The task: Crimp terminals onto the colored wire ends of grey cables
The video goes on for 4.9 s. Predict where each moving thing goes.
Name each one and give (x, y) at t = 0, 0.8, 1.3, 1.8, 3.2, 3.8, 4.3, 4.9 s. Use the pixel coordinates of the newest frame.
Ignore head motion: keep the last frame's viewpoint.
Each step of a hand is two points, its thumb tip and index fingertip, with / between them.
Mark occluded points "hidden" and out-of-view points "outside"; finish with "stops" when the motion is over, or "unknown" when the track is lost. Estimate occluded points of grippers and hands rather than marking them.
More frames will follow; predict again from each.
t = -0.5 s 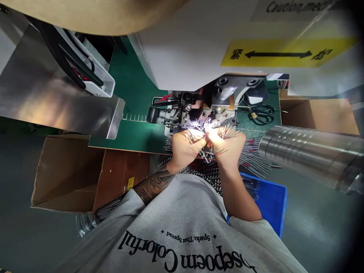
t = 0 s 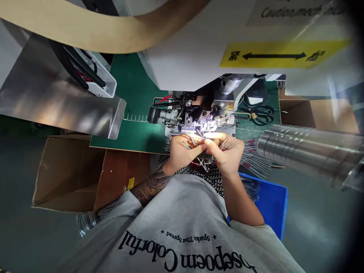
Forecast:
bundle of grey cables with colored wire ends: (227, 145) (226, 144) (226, 140) (224, 141) (226, 137) (228, 143) (228, 142) (227, 137)
left hand: (216, 145)/(202, 149) (202, 144)/(195, 147) (209, 143)/(203, 148) (205, 142)/(198, 148) (207, 137)/(204, 145) (205, 141)/(205, 144) (208, 143)/(204, 144) (207, 138)/(203, 142)
right hand: (202, 137)/(208, 145) (205, 140)/(211, 142) (202, 133)/(209, 140) (198, 138)/(207, 145) (204, 125)/(209, 140) (207, 132)/(209, 147) (207, 128)/(214, 148) (206, 126)/(210, 142)

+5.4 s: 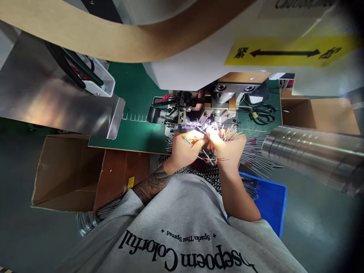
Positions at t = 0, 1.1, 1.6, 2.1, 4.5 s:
left hand: (209, 139)/(205, 141) (210, 145)/(207, 150) (206, 140)/(204, 144) (208, 138)/(202, 145) (208, 137)/(201, 144)

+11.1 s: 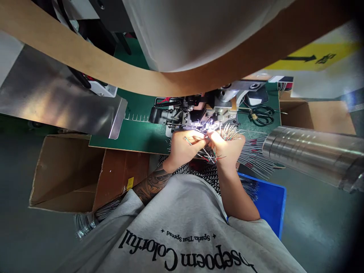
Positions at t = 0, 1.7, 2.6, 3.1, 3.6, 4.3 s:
bundle of grey cables with colored wire ends: (227, 136) (228, 145) (227, 142) (230, 142) (228, 144) (227, 140)
left hand: (213, 140)/(206, 140) (212, 146)/(206, 146) (216, 154)/(209, 153) (213, 149)/(202, 148) (217, 156)/(205, 157) (216, 148)/(205, 152)
right hand: (208, 128)/(211, 139) (201, 141)/(213, 151) (205, 139)/(209, 144) (207, 134)/(214, 146) (203, 142)/(209, 146) (202, 134)/(213, 146)

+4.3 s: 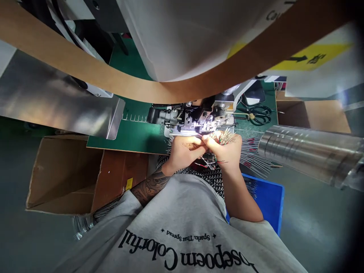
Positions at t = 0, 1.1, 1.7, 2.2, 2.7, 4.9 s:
left hand: (214, 147)/(203, 152) (210, 143)/(204, 143) (212, 148)/(204, 144) (208, 146)/(204, 142) (209, 141)/(203, 140) (212, 146)/(205, 145)
right hand: (200, 134)/(211, 146) (206, 129)/(211, 144) (206, 133)/(211, 149) (207, 131)/(210, 147) (207, 128)/(211, 143) (206, 132)/(211, 149)

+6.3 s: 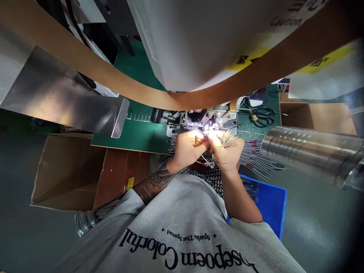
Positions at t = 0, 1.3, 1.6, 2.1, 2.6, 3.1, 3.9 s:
bundle of grey cables with colored wire ends: (227, 141) (233, 147) (228, 153) (217, 154) (218, 155) (208, 153) (203, 154)
left hand: (218, 142)/(205, 144) (210, 163)/(210, 153) (218, 165)/(207, 163) (186, 159)/(185, 151) (187, 167)/(185, 164) (180, 156)/(178, 150) (180, 154)/(181, 156)
right hand: (207, 132)/(211, 147) (217, 147)/(218, 147) (202, 172)/(216, 157) (209, 146)/(210, 143) (214, 138)/(221, 152) (208, 140)/(210, 143) (219, 138)/(215, 144)

